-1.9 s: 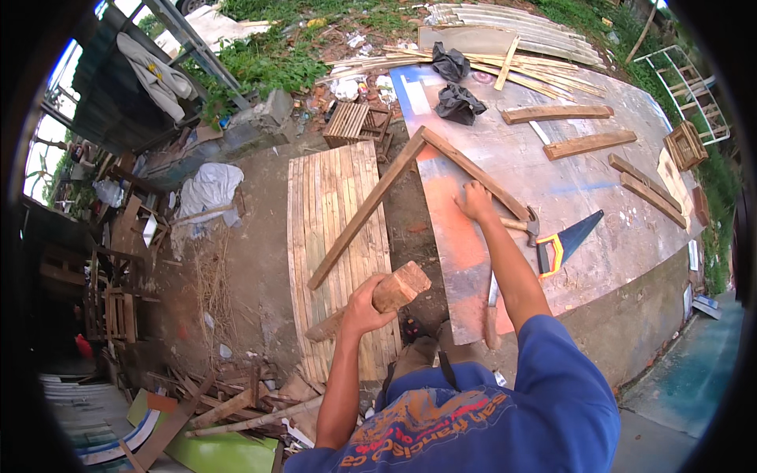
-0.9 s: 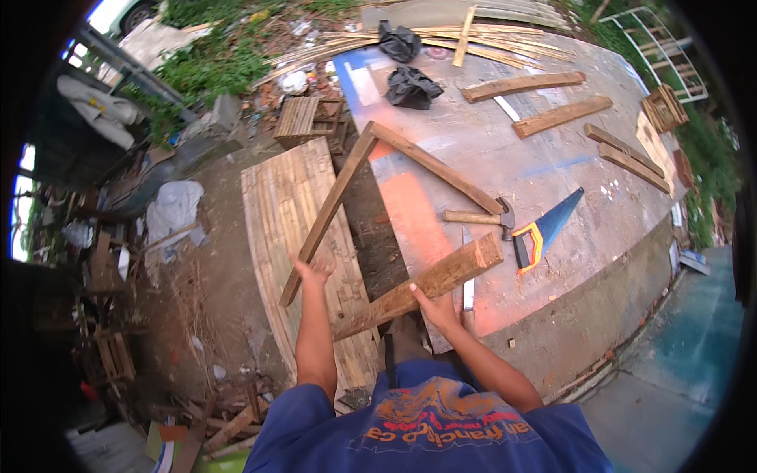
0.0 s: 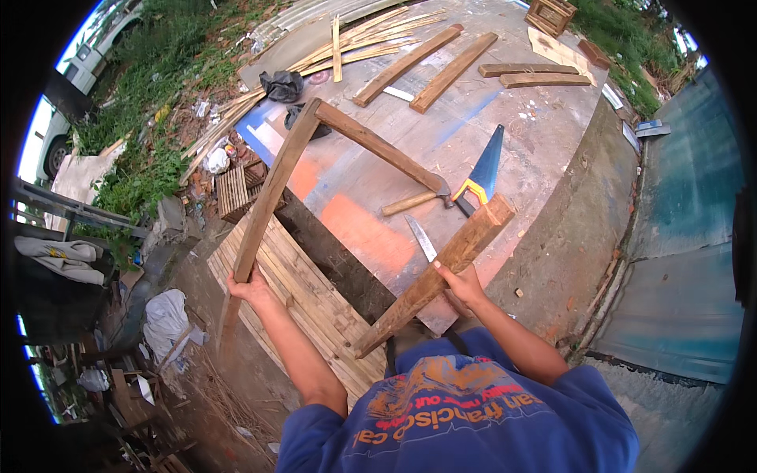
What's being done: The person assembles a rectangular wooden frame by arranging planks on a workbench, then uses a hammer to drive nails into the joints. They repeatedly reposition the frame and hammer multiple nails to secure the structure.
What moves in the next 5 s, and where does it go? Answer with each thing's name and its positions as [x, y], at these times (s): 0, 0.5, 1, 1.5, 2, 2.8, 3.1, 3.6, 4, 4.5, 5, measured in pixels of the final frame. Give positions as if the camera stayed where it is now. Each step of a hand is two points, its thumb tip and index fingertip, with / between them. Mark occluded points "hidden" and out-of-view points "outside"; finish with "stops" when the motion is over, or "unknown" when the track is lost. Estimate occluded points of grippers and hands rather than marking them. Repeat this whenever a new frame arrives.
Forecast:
loose wooden plank: [433, 280] [438, 282] [453, 281] [443, 285] [448, 285] [492, 263] [509, 244] [500, 237] [497, 235] [477, 244] [458, 222]
L-shaped wooden frame: [277, 180] [284, 163] [250, 238] [256, 241] [223, 215] [378, 133] [418, 131] [416, 140] [411, 139] [412, 123] [412, 123]
left hand: [230, 272]/[236, 264] [217, 261]/[216, 250] [221, 253]/[226, 290] [233, 279]/[241, 283] [178, 228]/[179, 221] [264, 187]/[278, 179] [321, 165]/[329, 159] [366, 170]/[347, 187] [381, 177]/[357, 170] [476, 262]/[457, 246] [461, 251]/[445, 239]
right hand: [436, 265]/[439, 260] [451, 252]/[448, 252] [448, 273]/[451, 270] [434, 283]/[441, 280] [442, 277]/[451, 273] [490, 252]/[490, 253] [506, 238]/[503, 242] [501, 221]/[496, 224] [501, 214]/[494, 217] [494, 202]/[486, 212] [507, 174]/[498, 173]

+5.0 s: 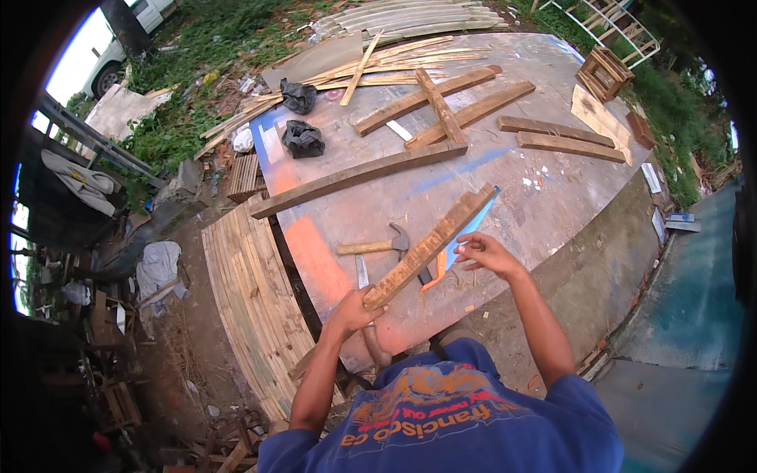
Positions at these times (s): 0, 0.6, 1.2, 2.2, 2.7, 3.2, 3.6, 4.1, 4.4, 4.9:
loose wooden plank: [396, 280] [394, 210] [386, 174] [387, 110] [371, 103] [370, 104] [373, 109] [370, 112] [361, 114] [363, 119]
L-shaped wooden frame: [381, 168] [379, 186] [411, 184] [387, 197] stops
left hand: [385, 309]/[379, 291] [386, 265]/[365, 260] [363, 231]/[349, 223] [384, 92]/[368, 124] [372, 81]/[346, 114] [379, 88]/[344, 118] [382, 94]/[346, 117] [386, 92]/[348, 114] [381, 91]/[336, 114] [381, 102]/[355, 108]
right hand: [460, 248]/[459, 242] [431, 117]/[444, 110] [456, 128]/[465, 119] [533, 56]/[517, 54] [512, 79]/[505, 78] [515, 82]/[506, 83] [519, 85]/[507, 83] [521, 81]/[506, 84] [515, 80]/[501, 81] [515, 80]/[503, 79]

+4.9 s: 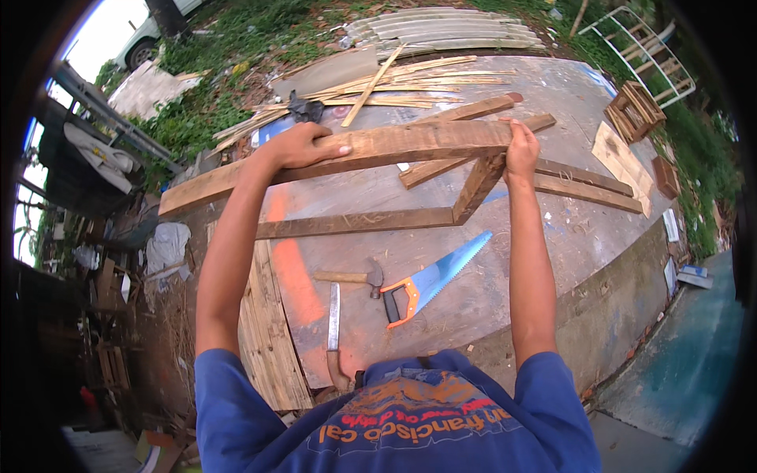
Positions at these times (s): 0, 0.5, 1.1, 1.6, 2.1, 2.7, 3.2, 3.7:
loose wooden plank: [341, 155] [388, 181] [386, 183] [376, 193] [386, 209] [378, 216] [380, 205] [377, 181]
left hand: [349, 146]/[332, 144] [373, 164]/[361, 184] [332, 198]/[327, 188] [243, 233]/[242, 229] [259, 212]/[257, 207] [261, 208]/[261, 204] [249, 222]/[249, 217] [308, 266]/[310, 257]
right hand: [514, 120]/[501, 118] [517, 120]/[504, 119] [508, 130]/[524, 125] [291, 211]/[299, 201] [310, 161]/[310, 162] [320, 161]/[320, 158] [308, 152]/[309, 149] [322, 266]/[325, 263]

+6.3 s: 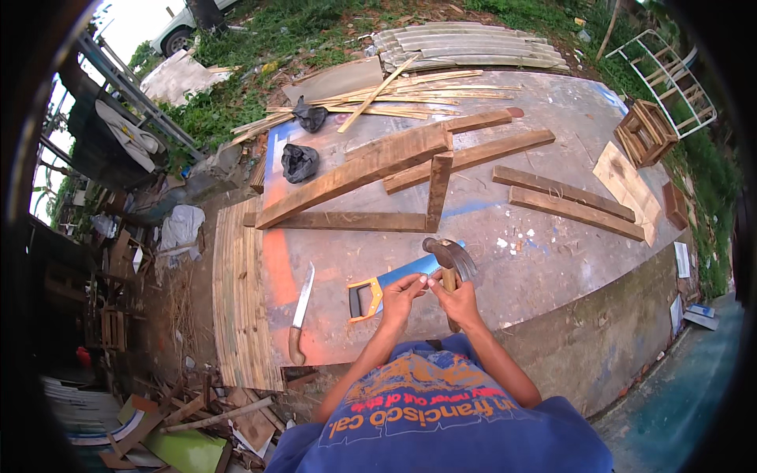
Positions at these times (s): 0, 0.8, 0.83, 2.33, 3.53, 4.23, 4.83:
loose wooden plank: [355, 173] [353, 175] [354, 175] [364, 245] [364, 265] stops
claw hammer: [450, 274] [499, 177] [499, 177] [518, 313] [462, 373] [446, 365] [471, 322]
small metal nail: [427, 281] [475, 165] [475, 166] hidden [452, 294] [454, 299] [455, 302]
left hand: [422, 278]/[424, 277] [307, 183]/[328, 187] [313, 186]/[332, 191] [407, 222]/[400, 225] [456, 297]/[454, 292] [456, 300]/[455, 297] [454, 304]/[455, 299]
right hand: [428, 281]/[434, 281] [474, 178]/[475, 173] [473, 180]/[475, 174] [502, 307]/[502, 319] [451, 371]/[448, 379] [433, 373]/[438, 380] [460, 330]/[465, 334]

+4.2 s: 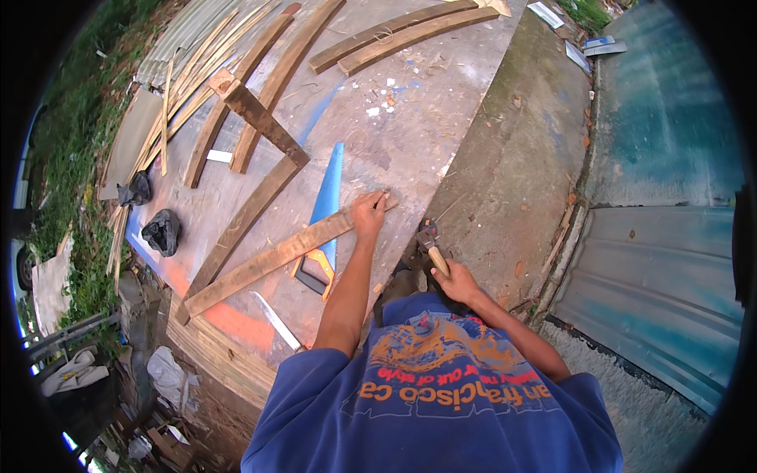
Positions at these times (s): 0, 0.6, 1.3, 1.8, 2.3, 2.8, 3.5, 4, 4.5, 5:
claw hammer: [435, 254] [417, 203] [409, 208] [414, 207] [436, 205] [411, 180] [410, 188] [407, 194] stops
small metal nail: [384, 196] [387, 198] [385, 201] [386, 199] [375, 175] stops
left hand: [387, 196]/[384, 195] [389, 200]/[385, 195] [389, 201]/[387, 197] [390, 201]/[388, 194] [382, 177]/[380, 172] [380, 179]/[377, 176] [379, 182]/[376, 180] [378, 185]/[377, 182] [344, 174]/[341, 177] [343, 180]/[340, 171]
right hand: [433, 270]/[443, 270] [416, 217]/[423, 215] [409, 220]/[415, 215] [413, 221]/[419, 219] [435, 222]/[441, 227] [411, 195]/[418, 197] [406, 199]/[411, 193] [406, 207]/[413, 201] stops

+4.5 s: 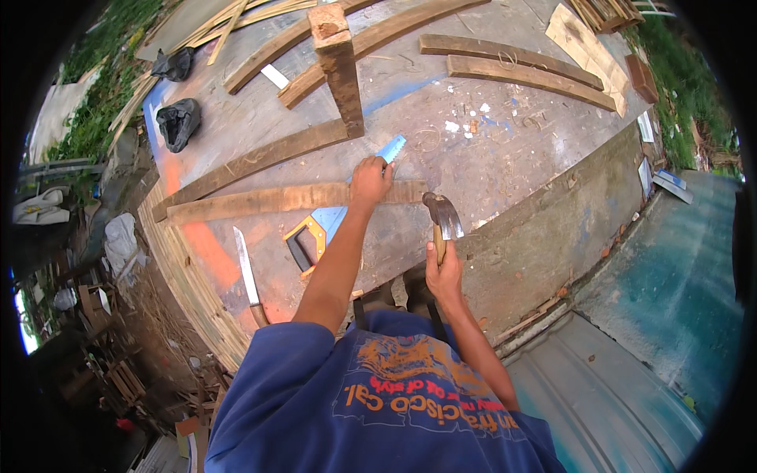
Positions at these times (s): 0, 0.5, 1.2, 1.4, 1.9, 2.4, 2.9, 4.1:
claw hammer: [441, 232] [439, 232] [436, 242] [440, 235] [439, 226] [429, 232] [435, 238] [470, 257]
left hand: [388, 167]/[383, 167] [384, 172]/[386, 160] [386, 168]/[387, 160] [386, 168]/[386, 162] [384, 169]/[385, 163] [384, 170]/[384, 163] [385, 170]/[385, 164] [402, 167]/[400, 157]
right hand: [430, 244]/[437, 244] [427, 242]/[434, 240] [447, 248]/[454, 242] [452, 241]/[458, 234] [453, 237]/[459, 230] [449, 235]/[450, 226] [440, 248]/[448, 240] [456, 264]/[458, 276]

